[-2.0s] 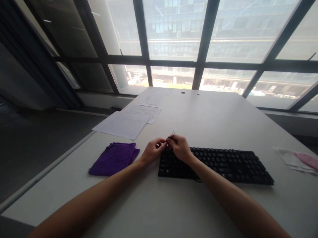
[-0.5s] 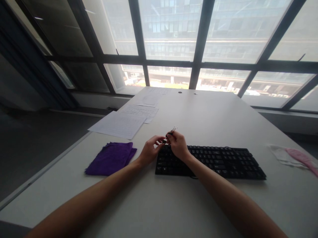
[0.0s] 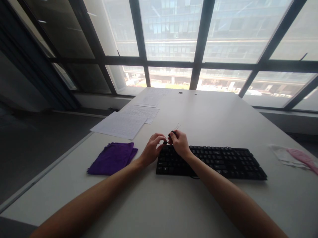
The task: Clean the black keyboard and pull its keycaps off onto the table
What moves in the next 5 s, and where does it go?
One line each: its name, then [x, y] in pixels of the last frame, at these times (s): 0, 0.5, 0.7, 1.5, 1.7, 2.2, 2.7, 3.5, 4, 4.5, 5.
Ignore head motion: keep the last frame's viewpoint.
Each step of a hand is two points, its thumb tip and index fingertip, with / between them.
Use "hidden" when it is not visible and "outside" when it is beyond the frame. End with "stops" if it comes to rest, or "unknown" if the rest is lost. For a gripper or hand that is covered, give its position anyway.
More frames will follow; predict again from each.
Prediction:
black keycap: [165, 143] [167, 142] [168, 143] [165, 120] stops
left hand: [165, 143]/[167, 142] [168, 143]/[168, 141] [170, 146]/[169, 144] [165, 121]/[166, 120] [165, 119]/[166, 118] [165, 119]/[165, 117] [164, 119]/[166, 117] [167, 144]/[171, 144] [173, 147]/[174, 146] [172, 146]/[173, 140] [172, 146]/[175, 143]
right hand: [170, 132]/[169, 137] [173, 130]/[172, 137] [173, 130]/[172, 138] [173, 129]/[172, 137] [173, 130]/[172, 136] [173, 130]/[172, 136] [174, 129]/[174, 134] [170, 141]/[171, 146] [173, 140]/[172, 144] [174, 137]/[174, 141] [176, 135]/[175, 139]

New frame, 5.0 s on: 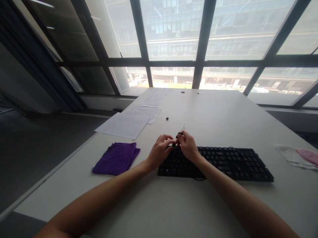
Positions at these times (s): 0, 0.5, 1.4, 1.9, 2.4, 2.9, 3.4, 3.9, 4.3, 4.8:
wire keycap puller: [180, 135] [182, 132] [181, 133] [180, 133] [181, 134] [180, 134] [183, 132] [181, 134] [179, 135] [175, 142]
black keycap: [174, 144] [175, 138] [172, 118] stops
left hand: [174, 146]/[176, 143] [173, 139]/[174, 138] [171, 119]/[172, 119] [170, 119]/[171, 118] unknown
right hand: [177, 135]/[177, 139] [179, 132]/[179, 137] [179, 132]/[179, 138] [179, 132]/[179, 139] [179, 133]/[179, 138] [178, 133]/[179, 138] [181, 131]/[181, 136] [179, 136]/[178, 140] [178, 137]/[178, 141] [175, 144]/[174, 149]

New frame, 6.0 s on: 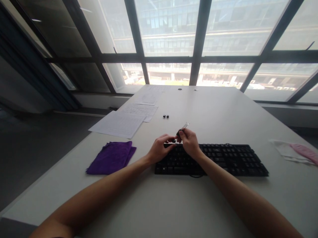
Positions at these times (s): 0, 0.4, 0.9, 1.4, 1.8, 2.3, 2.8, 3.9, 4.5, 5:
black keycap: [174, 141] [173, 141] [174, 139] [172, 140] [174, 140] [175, 142] [167, 130] [171, 117] stops
left hand: [175, 145]/[177, 138] [172, 143]/[175, 134] [172, 142]/[175, 136] [172, 141]/[175, 137] [173, 141]/[175, 136] [174, 144]/[177, 141] [167, 131]/[168, 128] [171, 118]/[171, 115] stops

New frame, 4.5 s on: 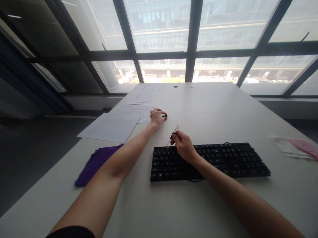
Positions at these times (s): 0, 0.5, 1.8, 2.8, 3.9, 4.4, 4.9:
wire keycap puller: [173, 135] [174, 134] [175, 134] [171, 141] [181, 136] [180, 135] [184, 133]
left hand: [166, 117]/[166, 114] [166, 117]/[166, 114] [164, 117]/[164, 113] [168, 146]/[174, 146] [175, 147]/[177, 142] [174, 147]/[176, 141] [172, 141]/[174, 140]
right hand: [173, 135]/[172, 140] [172, 134]/[172, 139] [174, 133]/[174, 138] [172, 143]/[173, 148] [179, 138]/[178, 141] [179, 137]/[177, 140] [182, 132]/[182, 138]

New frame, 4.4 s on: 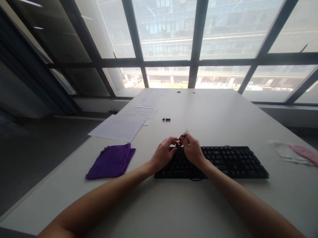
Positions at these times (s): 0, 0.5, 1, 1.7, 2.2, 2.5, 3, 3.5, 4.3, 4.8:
wire keycap puller: [183, 136] [187, 134] [186, 134] [185, 135] [184, 135] [184, 136] [189, 133] [185, 137] [184, 139] [187, 136]
black keycap: [177, 144] [176, 141] [165, 135] [173, 120] stops
left hand: [176, 147]/[179, 141] [175, 141]/[177, 140] [165, 135]/[166, 135] [172, 122]/[173, 121] [171, 120]/[172, 119] [171, 120]/[172, 119] [172, 123]/[175, 123] [174, 145]/[180, 145] [182, 150]/[181, 148] [181, 147]/[184, 142]
right hand: [181, 138]/[180, 141] [185, 133]/[184, 139] [185, 133]/[184, 139] [184, 134]/[183, 140] [183, 134]/[183, 140] [183, 134]/[183, 140] [188, 132]/[187, 137] [184, 137]/[184, 141] [182, 141]/[182, 146] [185, 137]/[185, 141]

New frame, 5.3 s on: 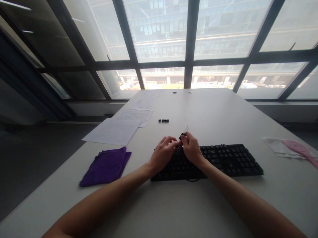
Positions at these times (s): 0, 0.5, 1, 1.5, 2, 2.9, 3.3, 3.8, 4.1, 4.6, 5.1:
black keyboard: [205, 162] [205, 162] [205, 162] [205, 162] [205, 162] [205, 162] [205, 162] [205, 162] [205, 165] [202, 168] [203, 168]
wire keycap puller: [183, 136] [184, 135] [182, 135] [182, 136] [182, 136] [182, 135] [182, 135] [186, 134] [185, 135] [180, 138] [176, 144]
black keycap: [177, 145] [179, 144] [178, 145] [169, 130] [171, 121] stops
left hand: [176, 147]/[181, 144] [177, 145]/[179, 145] [177, 147]/[180, 145] [170, 130]/[170, 128] [172, 122]/[172, 121] [170, 121]/[170, 120] [170, 121]/[170, 119] [175, 136]/[181, 136] [170, 146]/[179, 142] [169, 149]/[178, 148] [173, 150]/[178, 152]
right hand: [181, 136]/[181, 141] [182, 134]/[182, 140] [181, 135]/[180, 139] [181, 135]/[181, 139] [181, 135]/[181, 139] [181, 134]/[181, 139] [181, 134]/[181, 139] [186, 132]/[185, 137] [184, 132]/[183, 139] [179, 139]/[179, 144] [176, 148]/[175, 152]

